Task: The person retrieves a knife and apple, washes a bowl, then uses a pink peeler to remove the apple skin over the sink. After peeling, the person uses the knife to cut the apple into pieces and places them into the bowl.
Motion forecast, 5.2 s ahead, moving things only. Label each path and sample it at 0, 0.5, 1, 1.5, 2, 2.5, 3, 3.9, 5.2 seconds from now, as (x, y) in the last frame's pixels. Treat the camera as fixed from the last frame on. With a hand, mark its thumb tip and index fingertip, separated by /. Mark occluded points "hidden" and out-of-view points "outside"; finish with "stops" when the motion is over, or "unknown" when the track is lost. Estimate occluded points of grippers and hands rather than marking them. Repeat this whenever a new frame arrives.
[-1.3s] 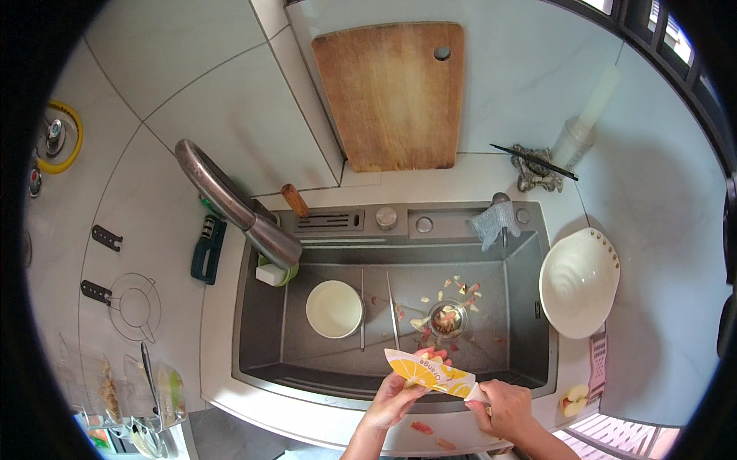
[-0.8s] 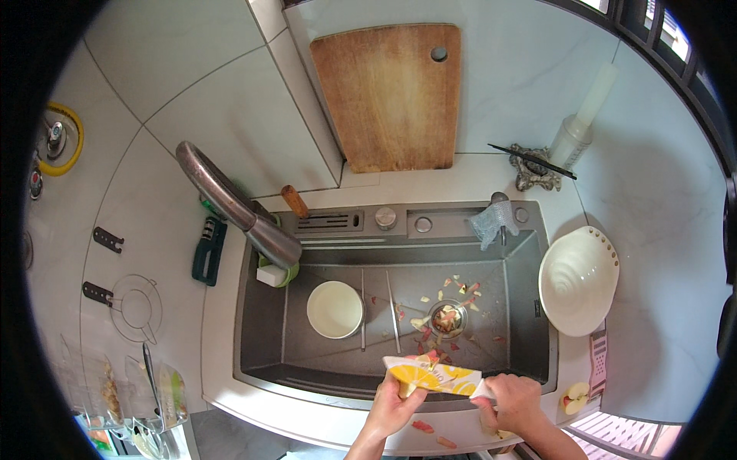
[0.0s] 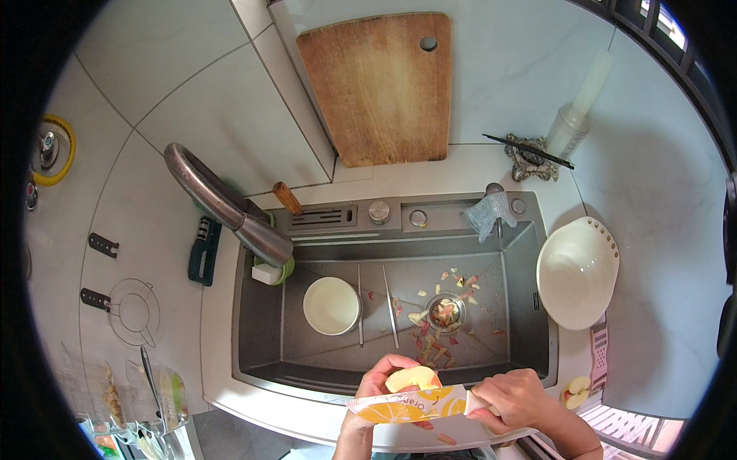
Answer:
knife with orange-print blade: (419, 405) (426, 415) (466, 340) (465, 323) (499, 346) (507, 329) (487, 366) (417, 402) (451, 392)
peeled apple wedge: (413, 379) (416, 385) (414, 387) (567, 294) (575, 278) stops
peeled apple wedge: hidden hidden (490, 415) (490, 415) (490, 415) (489, 419) (457, 396) (413, 374) (436, 371)
left hand: (415, 395)/(412, 368) (415, 392)/(422, 372) (411, 398)/(420, 374) (564, 301)/(563, 283) (581, 286)/(576, 267) (476, 421)/(500, 405) (456, 404)/(459, 385) (416, 389)/(404, 343) (430, 383)/(431, 348)
right hand: (470, 413)/(484, 399) (474, 423)/(482, 408) (496, 373)/(500, 368) (492, 361)/(501, 366) (507, 365)/(514, 369) (524, 354)/(530, 360) (512, 395)/(517, 388) (464, 412)/(482, 397) (487, 408)/(507, 397)

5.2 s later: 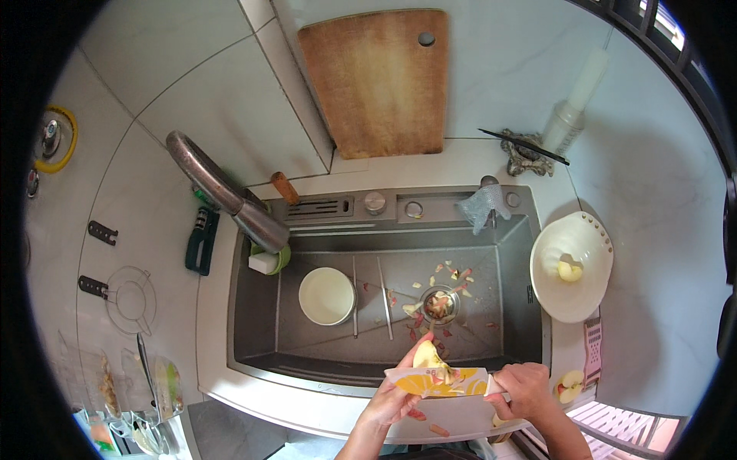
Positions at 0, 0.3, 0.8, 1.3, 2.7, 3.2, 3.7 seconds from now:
knife with orange-print blade: (444, 382) (439, 400) (431, 408) (429, 408) (456, 361) (443, 370) (492, 328)
peeled apple wedge: (430, 360) (427, 368) (425, 372) (434, 381) (424, 387) (423, 390) (400, 358)
left hand: (423, 371)/(425, 337) (431, 390)/(421, 336) (435, 401)/(433, 337) (441, 411)/(453, 352) (424, 399)/(450, 356) (414, 404)/(456, 356) (414, 386)/(413, 322)
right hand: (480, 398)/(500, 387) (480, 411)/(494, 399) (475, 421)/(492, 410) (476, 424)/(484, 416) (490, 385)/(482, 405) (481, 396)/(480, 406) (505, 375)/(514, 365)

